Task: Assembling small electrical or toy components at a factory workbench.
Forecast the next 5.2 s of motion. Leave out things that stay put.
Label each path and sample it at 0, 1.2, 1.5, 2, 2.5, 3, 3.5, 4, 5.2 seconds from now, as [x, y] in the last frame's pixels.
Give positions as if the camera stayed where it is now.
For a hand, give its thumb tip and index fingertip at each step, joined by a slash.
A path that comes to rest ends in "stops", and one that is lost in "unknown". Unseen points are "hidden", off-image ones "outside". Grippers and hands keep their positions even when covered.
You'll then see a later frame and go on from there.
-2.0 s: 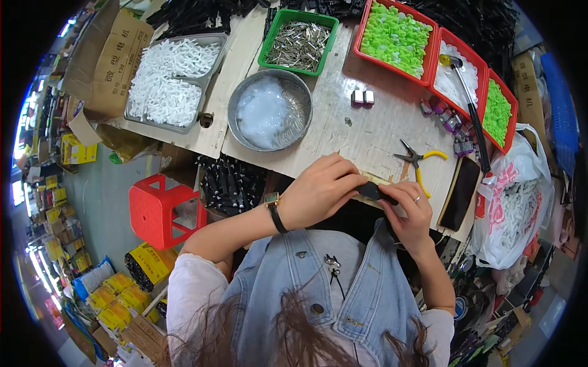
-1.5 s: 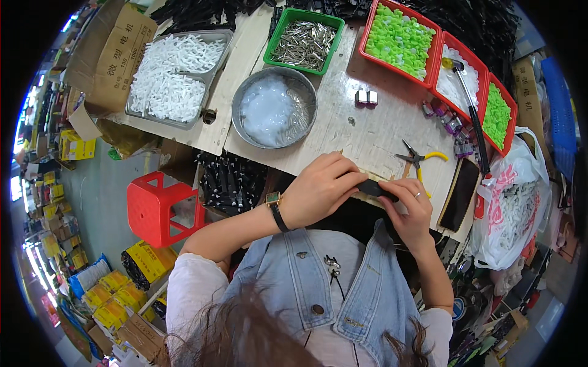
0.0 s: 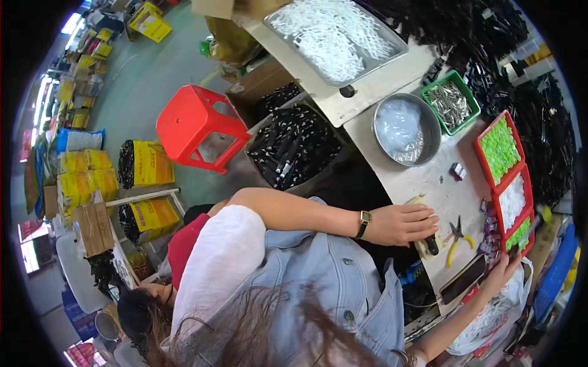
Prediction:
small mallet with yellow tip and black handle: [511, 254] [433, 266] [437, 235] [513, 221] [510, 231] stops
yellow-handled pliers: [458, 235] [458, 235] [458, 235] [458, 235] [461, 232] [474, 246] [452, 249] [464, 229] [469, 238]
black plastic housing assembly: [430, 242] [423, 226] [415, 212] [425, 211] [428, 203] [432, 215] [437, 232] [395, 175] hidden
left hand: [412, 237]/[432, 229] [407, 225]/[425, 223] [407, 249]/[425, 245] [426, 257]/[436, 250] [440, 254]/[441, 246] [456, 219]/[459, 217] [443, 243]/[447, 232] [408, 191]/[404, 188] [438, 45]/[438, 43]
right hand: [509, 248]/[515, 244] [422, 275]/[425, 278] [433, 252]/[439, 240] [507, 227]/[515, 220] [452, 235]/[472, 222] [467, 249]/[473, 242] [441, 255]/[449, 254] [457, 228]/[463, 225] [461, 263]/[470, 258]

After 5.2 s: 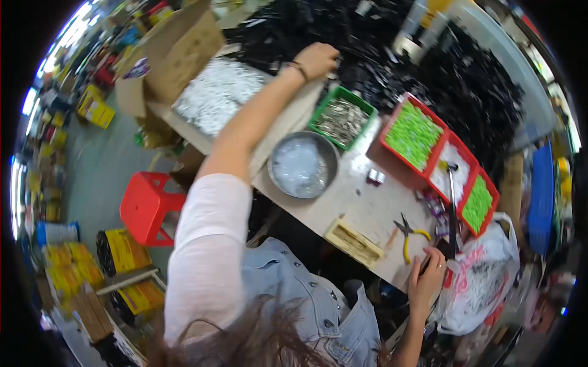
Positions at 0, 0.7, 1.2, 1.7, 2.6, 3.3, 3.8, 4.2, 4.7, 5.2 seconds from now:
black plastic housing strip: hidden [355, 240] [350, 231] [349, 237] [371, 254] [358, 243] stops
small purple and silver motor: [380, 178] [382, 178] [386, 189] [356, 220] hidden [343, 233] stops
small green gear: hidden hidden hidden hidden hidden hidden hidden hidden [431, 145] [389, 234]
left hand: [333, 67]/[332, 65] [361, 260]/[385, 253] [359, 276]/[382, 246] [327, 91]/[315, 91] [354, 242]/[359, 236] [332, 88]/[327, 83] [383, 104]/[383, 103] [351, 122]/[353, 120] [352, 113]/[352, 113] [364, 221]/[364, 219]
right hand: [420, 260]/[427, 251] [390, 190]/[386, 179] [388, 197]/[392, 190] [359, 224]/[365, 210] [379, 266]/[386, 249] [377, 189]/[382, 179] [428, 175]/[430, 167] [420, 132]/[424, 128] [431, 147]/[433, 140] [391, 237]/[393, 228]

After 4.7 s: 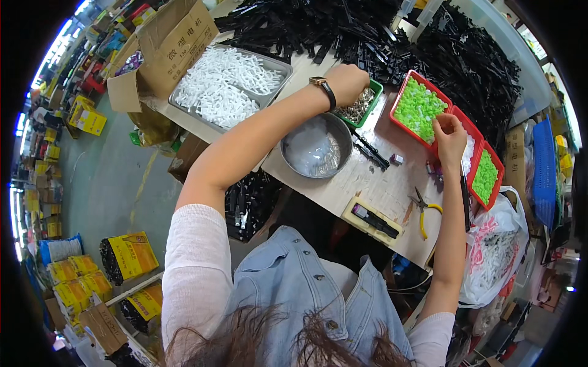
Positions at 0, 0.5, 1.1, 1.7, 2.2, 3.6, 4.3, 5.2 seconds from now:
small green gear: [435, 119] [408, 208] [413, 220] [383, 224] [372, 217] stops
small white gear: hidden hidden hidden hidden hidden [372, 238] [370, 258] hidden
left hand: [355, 91]/[355, 91] [384, 197]/[383, 195] [402, 222]/[401, 216] [363, 234]/[366, 231] [358, 234]/[362, 229] [366, 246]/[368, 245] [361, 255]/[373, 249] [358, 233]/[366, 229]
right hand: [436, 121]/[436, 115] [410, 211]/[411, 202] [410, 221]/[413, 219] [388, 229]/[392, 224] [378, 224]/[381, 218] [374, 242]/[377, 235] [374, 263]/[376, 257] [377, 230]/[378, 218]

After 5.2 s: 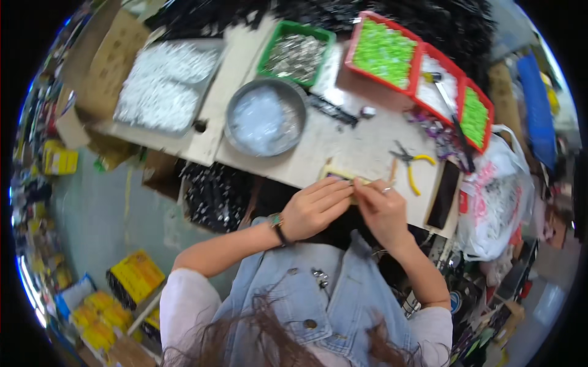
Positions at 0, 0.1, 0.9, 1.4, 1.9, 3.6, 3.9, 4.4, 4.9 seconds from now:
small green gear: hidden hidden [373, 191] [349, 207] [363, 191] stops
left hand: [338, 204]/[347, 199] [337, 203]/[344, 197] [358, 214]/[359, 207] [348, 219]/[345, 211] [346, 214]/[355, 188] [217, 66]/[213, 61] [207, 73]/[202, 68] [208, 62]/[205, 57] [197, 51]/[197, 50]
right hand: [360, 196]/[357, 184] [393, 177]/[392, 168] [389, 190]/[392, 183] [357, 213]/[361, 204] [370, 196]/[372, 190] [506, 188]/[507, 185] [523, 189]/[522, 181] [504, 184]/[504, 172] [467, 159]/[470, 151]

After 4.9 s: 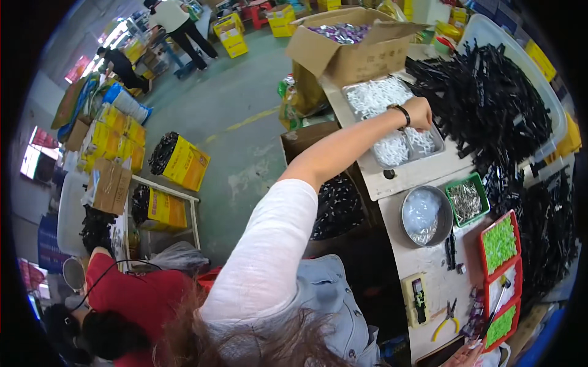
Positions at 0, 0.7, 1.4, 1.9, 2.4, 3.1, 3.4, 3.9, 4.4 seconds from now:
short white plastic lever: hidden hidden hidden hidden hidden hidden [427, 276] [427, 297] [417, 297]
long white plastic lever: hidden hidden hidden hidden hidden [427, 321] [432, 304] [433, 315] [420, 320]
left hand: [426, 129]/[425, 127] [438, 208]/[442, 203] [518, 193]/[528, 176] unknown
right hand: [474, 345]/[479, 343] [461, 340]/[466, 332] [454, 334]/[461, 326] [445, 332]/[450, 324] [439, 328]/[443, 322] [431, 320]/[436, 313] [430, 309]/[434, 303] [429, 320]/[435, 315] [420, 324]/[422, 323]

